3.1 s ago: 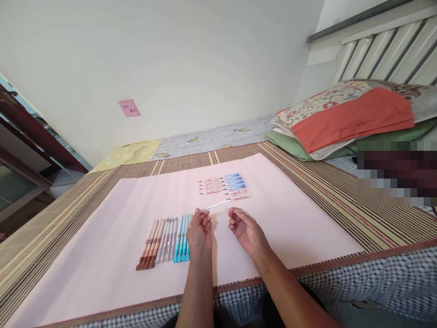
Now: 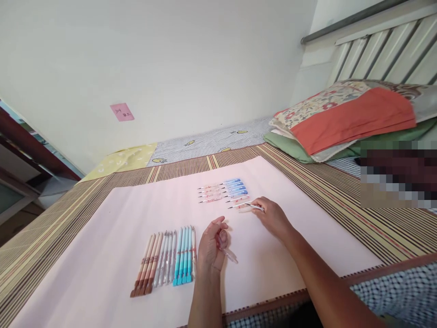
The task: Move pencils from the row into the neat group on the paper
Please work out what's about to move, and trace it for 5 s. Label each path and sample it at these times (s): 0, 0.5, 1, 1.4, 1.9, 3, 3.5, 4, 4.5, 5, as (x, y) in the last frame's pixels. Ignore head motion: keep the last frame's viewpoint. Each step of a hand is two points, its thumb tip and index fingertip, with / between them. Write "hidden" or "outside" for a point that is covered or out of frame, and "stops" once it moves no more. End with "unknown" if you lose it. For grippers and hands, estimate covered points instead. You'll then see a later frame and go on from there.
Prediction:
thin white pen refill with dark tip: (251, 206) (250, 207) (249, 208) (251, 203) (240, 222) (246, 212) stops
right hand: (254, 209)/(252, 207) (252, 209)/(251, 208) (250, 208)/(250, 208) (251, 208)/(251, 206) (236, 222)/(235, 228) (254, 211)/(251, 211) (260, 209)/(259, 208) (257, 208)/(256, 210) stops

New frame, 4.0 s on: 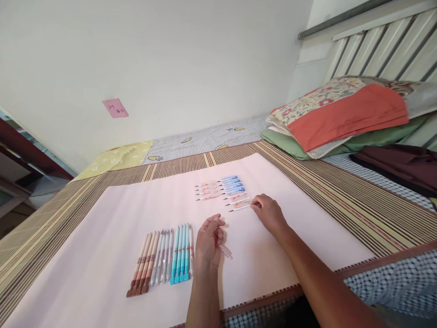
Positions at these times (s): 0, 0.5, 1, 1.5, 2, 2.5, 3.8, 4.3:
translucent pink pen barrel: (225, 250) (225, 250) (225, 249) (221, 245) (216, 237) (231, 222) (245, 211) (245, 210)
left hand: (220, 217)/(219, 216) (220, 216)/(220, 215) (220, 217)/(220, 215) (206, 210)/(215, 213) (186, 211)/(206, 207) (223, 218)/(221, 219) (226, 216)/(224, 218) (226, 215)/(225, 218)
right hand: (254, 205)/(253, 207) (252, 205)/(256, 206) (252, 205)/(255, 205) (249, 204)/(251, 206) (218, 244)/(220, 243) (231, 222)/(234, 225) (252, 208)/(250, 212) (250, 207)/(249, 211)

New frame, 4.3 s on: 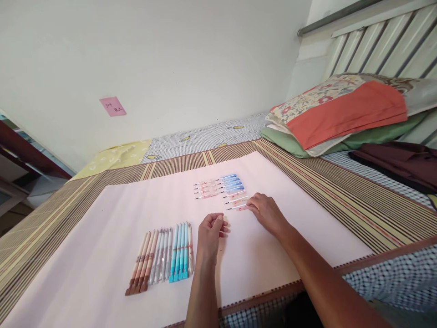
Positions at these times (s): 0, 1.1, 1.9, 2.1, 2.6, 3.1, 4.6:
left hand: (225, 213)/(224, 217) (226, 213)/(226, 216) (227, 214)/(226, 216) (227, 214)/(227, 216) (227, 214)/(227, 216) (230, 216)/(230, 218) (234, 218)/(234, 221)
right hand: (249, 205)/(248, 209) (251, 203)/(249, 200) (252, 206)/(249, 202) stops

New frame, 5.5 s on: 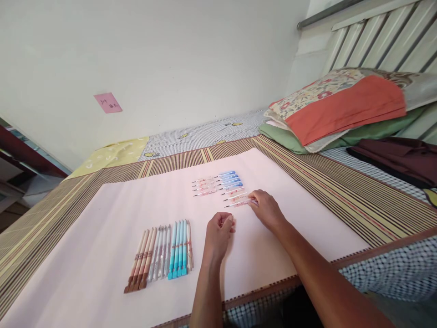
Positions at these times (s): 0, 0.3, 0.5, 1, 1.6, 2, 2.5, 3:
left hand: (233, 215)/(233, 218) (234, 215)/(233, 218) (234, 215)/(234, 218) (239, 219)/(238, 224) (242, 222)/(241, 227) (232, 224)/(231, 225) unknown
right hand: (252, 202)/(249, 200) (252, 202)/(249, 200) (252, 202)/(249, 200) (254, 201)/(249, 199) (253, 196)/(249, 196) (245, 200)/(241, 201) outside (294, 296)/(293, 302)

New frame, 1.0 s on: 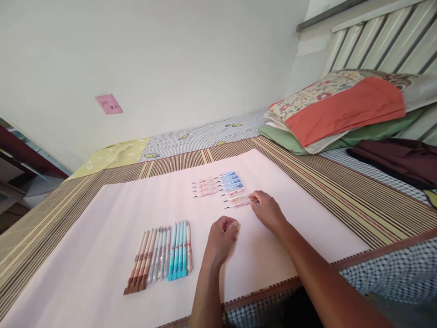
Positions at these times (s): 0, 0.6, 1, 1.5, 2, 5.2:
right hand: (254, 202)/(249, 200) (253, 197)/(249, 197) (245, 201)/(241, 202) outside (294, 297)/(294, 304) unknown

